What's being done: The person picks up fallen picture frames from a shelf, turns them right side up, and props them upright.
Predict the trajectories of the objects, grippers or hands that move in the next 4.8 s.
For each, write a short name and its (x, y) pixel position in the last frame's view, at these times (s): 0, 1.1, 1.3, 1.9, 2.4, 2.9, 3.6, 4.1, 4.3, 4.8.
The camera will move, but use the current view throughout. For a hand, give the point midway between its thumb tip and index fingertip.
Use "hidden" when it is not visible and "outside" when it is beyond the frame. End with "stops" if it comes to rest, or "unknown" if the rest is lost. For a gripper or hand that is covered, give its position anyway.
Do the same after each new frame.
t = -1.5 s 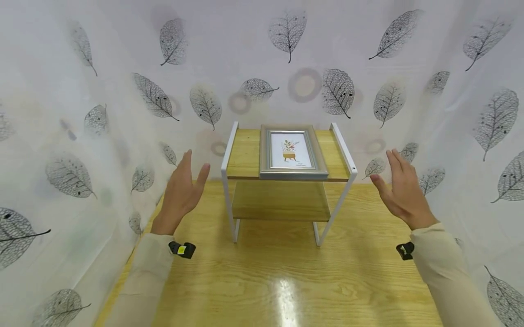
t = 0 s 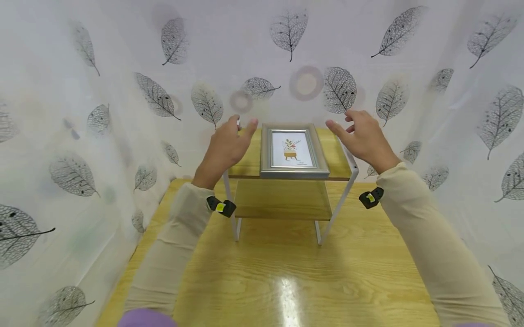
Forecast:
silver picture frame with plant print: (292, 150) (293, 150) (293, 150) (292, 150) (292, 149) (293, 143) (294, 133) (295, 122) (296, 119) (297, 116)
left hand: (246, 117) (268, 149) (268, 151) (261, 152) (262, 151) (262, 145) (265, 138) (269, 133) (269, 125) (268, 121)
right hand: (335, 119) (320, 143) (319, 147) (318, 149) (322, 147) (322, 141) (322, 132) (326, 120) (327, 118) (329, 117)

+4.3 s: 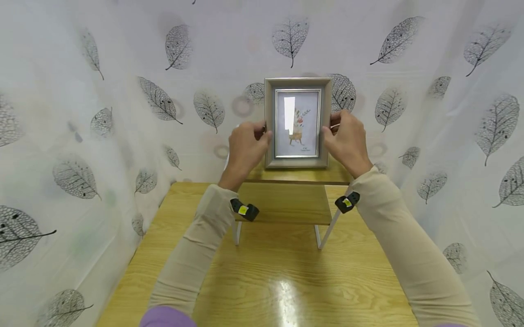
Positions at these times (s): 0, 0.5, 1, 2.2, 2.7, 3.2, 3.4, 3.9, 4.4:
left hand: (270, 129) (270, 125) (268, 124) (272, 129) (272, 130) (274, 133) (277, 135) (286, 139) (290, 143)
right hand: (328, 123) (329, 122) (331, 124) (274, 74) (264, 85) (267, 85) (269, 85) (277, 87) (282, 89)

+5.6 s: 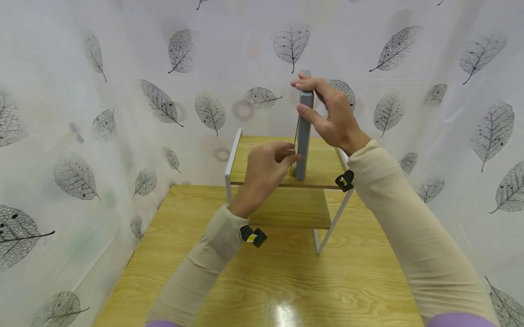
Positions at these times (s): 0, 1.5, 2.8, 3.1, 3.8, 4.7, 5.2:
silver picture frame with plant print: (304, 127) (302, 127) (292, 131) (291, 131) (291, 131) (295, 132) (296, 132)
left hand: (298, 151) (283, 163) (264, 159) (264, 158) (264, 156) (288, 153) (296, 155)
right hand: (297, 96) (292, 97) (270, 102) stops

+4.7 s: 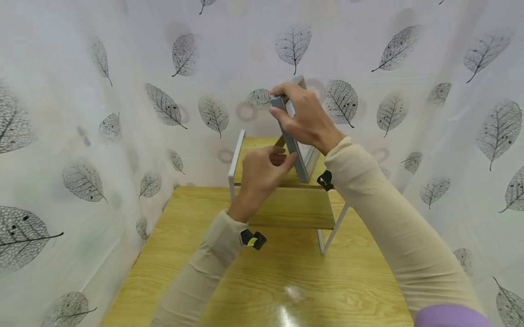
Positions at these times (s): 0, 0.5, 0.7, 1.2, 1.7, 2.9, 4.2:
left hand: (291, 153) (298, 155) (298, 154) (292, 153) (289, 152) (278, 147) (274, 142)
right hand: (270, 102) (271, 102) (271, 102) (280, 97) (290, 88) (308, 85) (322, 87)

